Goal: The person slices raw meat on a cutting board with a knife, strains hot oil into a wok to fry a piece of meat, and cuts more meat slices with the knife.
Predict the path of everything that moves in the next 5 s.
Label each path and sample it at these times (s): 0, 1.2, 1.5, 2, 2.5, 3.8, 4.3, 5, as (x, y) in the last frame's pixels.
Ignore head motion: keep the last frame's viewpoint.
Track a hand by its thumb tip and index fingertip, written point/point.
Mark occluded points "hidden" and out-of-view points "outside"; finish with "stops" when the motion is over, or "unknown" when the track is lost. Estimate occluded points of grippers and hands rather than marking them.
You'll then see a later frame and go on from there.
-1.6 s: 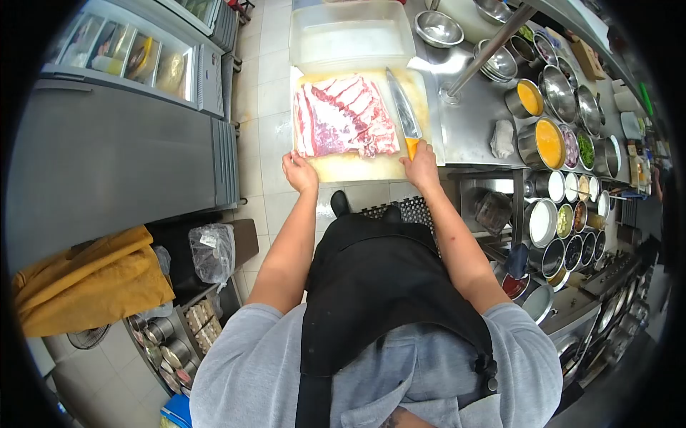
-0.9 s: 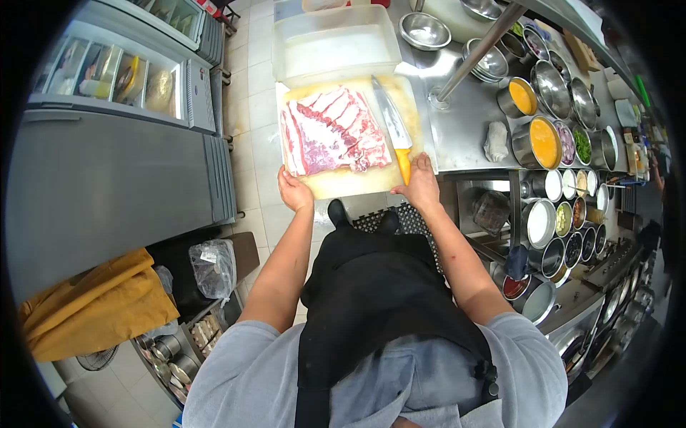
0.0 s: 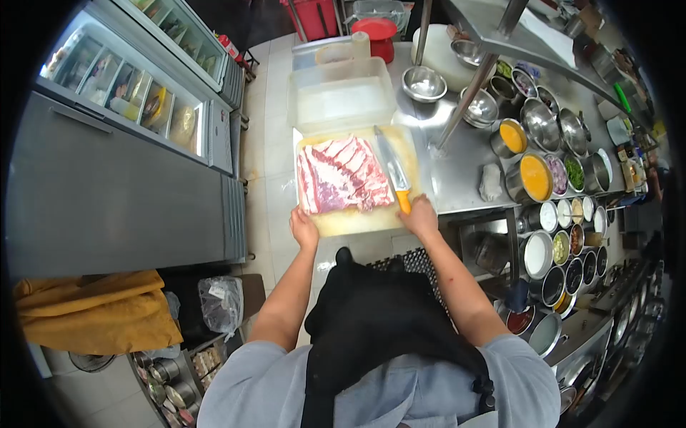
yellow-handled knife: (392, 168) (407, 206) (431, 207) (407, 189) (391, 179) (398, 185) (398, 183) (412, 229)
slab of raw pork ribs: (343, 175) (363, 151) (387, 154) (366, 184) (361, 180) (367, 183) stops
left hand: (301, 210)/(300, 205) (362, 138)/(362, 121) (366, 137)/(365, 122) (339, 173)/(328, 160) (380, 174)/(380, 154) (380, 173)/(380, 156) (381, 173)/(383, 157) (380, 162)/(380, 153)
right hand: (398, 216)/(415, 203) (412, 222)/(411, 217) (430, 220)/(429, 224) (418, 219)/(422, 217) (406, 209)/(410, 206) (408, 223)/(411, 221) (405, 216)/(408, 208) (418, 266)/(422, 265)

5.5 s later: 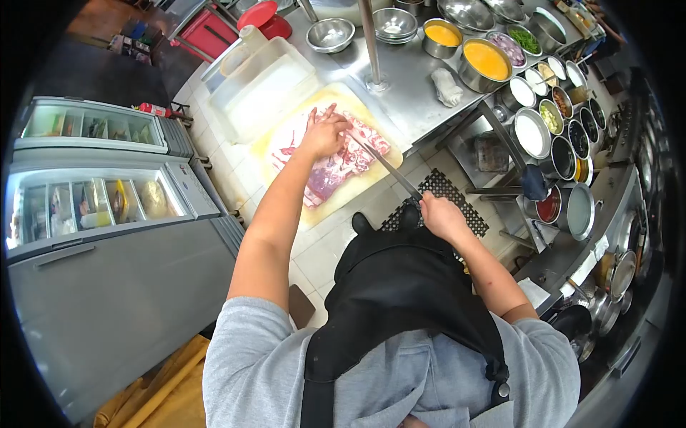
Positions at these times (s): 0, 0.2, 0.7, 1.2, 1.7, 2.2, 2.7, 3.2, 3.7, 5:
yellow-handled knife: (397, 175) (385, 169) (352, 134) (385, 168) (419, 196) (417, 194) (389, 166) (384, 154) (351, 134) (401, 175)
strip of raw pork: hidden hidden hidden hidden (366, 137) (365, 118) (355, 105) (371, 127) (361, 122) (370, 97)
left hand: (339, 138)/(349, 126) (331, 137)/(326, 103) (341, 140)/(332, 127) (342, 139)/(330, 123) (355, 136)/(365, 121) (356, 128)/(361, 110) (347, 118)/(351, 105) (366, 110)/(367, 95) (334, 136)/(320, 123) (356, 98)/(359, 85)
right hand: (421, 203)/(428, 204) (413, 199)/(414, 195) (371, 151)/(371, 149) (414, 197)/(414, 194) (439, 218)/(438, 212) (440, 224)/(437, 215) (424, 192)/(421, 186) (407, 173)/(405, 166) (374, 149)/(374, 146) (423, 198)/(427, 197)

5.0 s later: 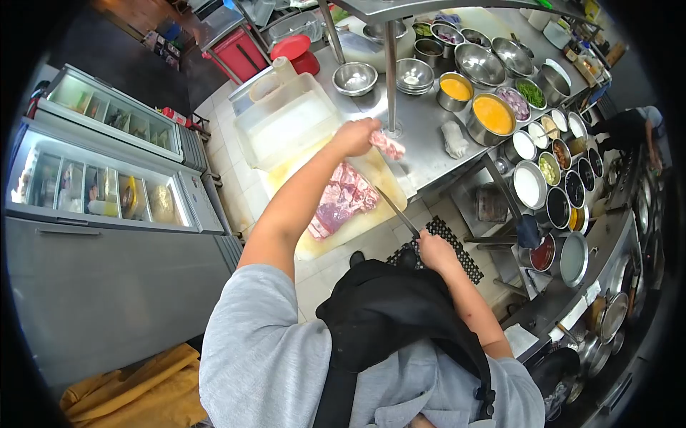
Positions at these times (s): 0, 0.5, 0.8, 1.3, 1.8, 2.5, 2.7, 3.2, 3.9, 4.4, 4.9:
yellow-handled knife: (404, 218) (397, 218) (385, 198) (351, 187) (334, 167) (354, 190) (348, 183) (355, 187) (369, 207) (396, 223) (375, 209)
strip of raw pork: (384, 143) (297, 109) (311, 106) stops
left hand: (372, 143)/(376, 131) (300, 101)/(297, 100) (319, 147)/(313, 135) (340, 182)/(331, 167) (340, 182)/(332, 168) (338, 180)/(330, 169) (338, 181)/(332, 171) (339, 184)/(333, 174) (338, 180)/(338, 167) (339, 182)/(356, 164) (335, 177)/(334, 168)
right hand: (422, 241)/(426, 240) (411, 242)/(418, 243) (399, 225)/(406, 225) (364, 202)/(368, 200) (348, 184)/(351, 182) (371, 213)/(375, 209) (362, 202)/(364, 197) (371, 211)/(373, 207) (389, 234)/(390, 227) (413, 240)/(420, 242) (396, 236)/(398, 232)

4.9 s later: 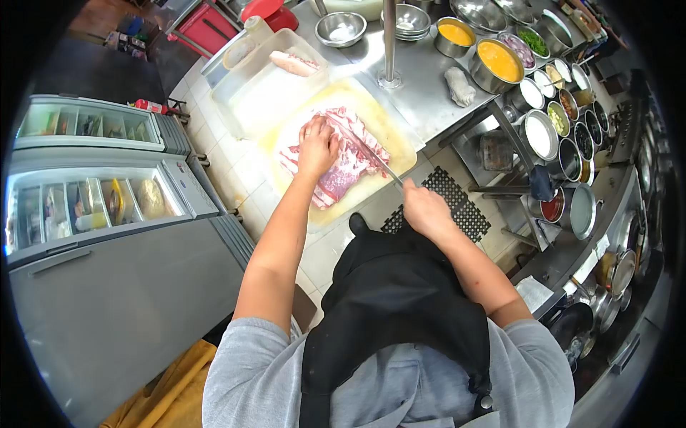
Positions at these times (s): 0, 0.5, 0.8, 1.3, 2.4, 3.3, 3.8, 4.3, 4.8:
yellow-handled knife: (386, 168) (352, 139) (360, 148) (402, 194) (400, 183) (360, 140) (354, 136) (349, 136) (392, 180)
strip of raw pork: hidden hidden hidden (364, 138) (372, 135) (359, 124) (361, 125) (361, 124) (367, 131)
left hand: (334, 136)/(331, 126) (330, 128)/(328, 115) (330, 131)/(340, 117) (328, 131)/(343, 116) (360, 124)/(366, 117) (318, 125)/(343, 110) (318, 127)/(349, 109) (320, 126)/(351, 108) (327, 126)/(353, 103)
right hand: (413, 197)/(414, 192) (367, 160)/(368, 157) (377, 170)/(378, 167) (430, 227)/(430, 224) (427, 213)/(426, 208) (375, 164)/(377, 160) (367, 160)/(369, 157) (365, 154)/(366, 152) (420, 210)/(421, 207)

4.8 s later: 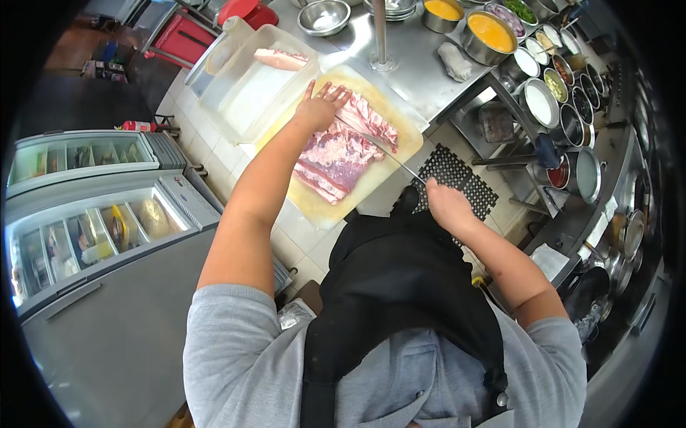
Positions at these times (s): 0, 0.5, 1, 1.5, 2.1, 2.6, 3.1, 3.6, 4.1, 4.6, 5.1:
yellow-handled knife: (403, 165) (413, 173) (412, 172) (376, 153) (340, 136) (342, 134) (349, 139) (348, 139) (350, 141) (375, 167) (407, 187)
strip of raw pork: (368, 118) (370, 118) (317, 47) (280, 60) stops
left hand: (326, 118)/(350, 91) (348, 112)/(360, 101) (284, 47)/(292, 31) (306, 124)/(299, 110) (330, 143)/(322, 127) (331, 142)/(324, 127) (332, 142)/(325, 128) (331, 143)/(326, 130) (332, 145)/(330, 130) (328, 141)/(336, 124) (333, 140)/(340, 128)
right hand: (435, 192)/(435, 189) (440, 201)/(446, 201) (432, 196)/(440, 200) (401, 183)/(403, 177) (360, 153)/(363, 148) (359, 151)/(362, 147) (366, 157)/(367, 152) (370, 162)/(371, 157) (372, 165)/(372, 159) (405, 195)/(404, 190) (429, 208)/(437, 207)

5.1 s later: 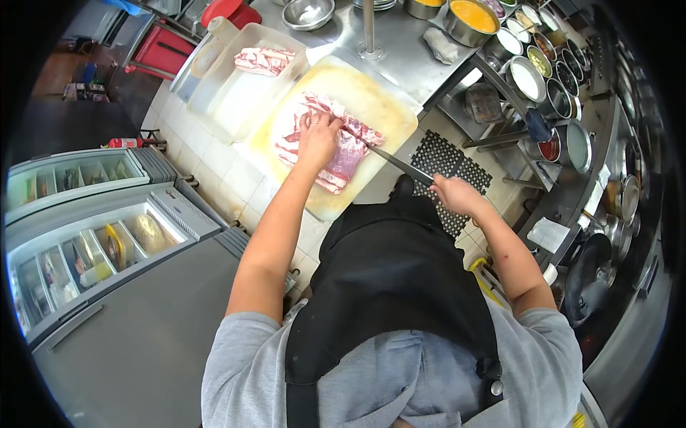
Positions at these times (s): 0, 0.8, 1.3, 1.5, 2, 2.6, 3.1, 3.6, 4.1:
yellow-handled knife: (408, 169) (385, 142) (345, 126) (340, 122) (348, 128) (409, 170) (438, 175) (382, 147) (368, 140)
strip of raw pork: (345, 119) (345, 119) (345, 119) (345, 119) (345, 119) (345, 119) (352, 106) stops
left hand: (330, 130)/(336, 117) (325, 140)/(321, 128) (326, 141)/(322, 128) (331, 141)/(322, 127) (339, 141)/(329, 129) (331, 128)/(319, 112) (352, 111)/(355, 100) (349, 104)/(356, 90) (310, 110)/(315, 108)
right hand: (433, 188)/(441, 186) (409, 164)/(410, 164) (368, 142)/(367, 140) (360, 141)/(361, 140) (373, 150)/(372, 146) (440, 192)/(438, 188) (458, 199)/(465, 201) (409, 166)/(414, 163) (397, 158)/(396, 154)

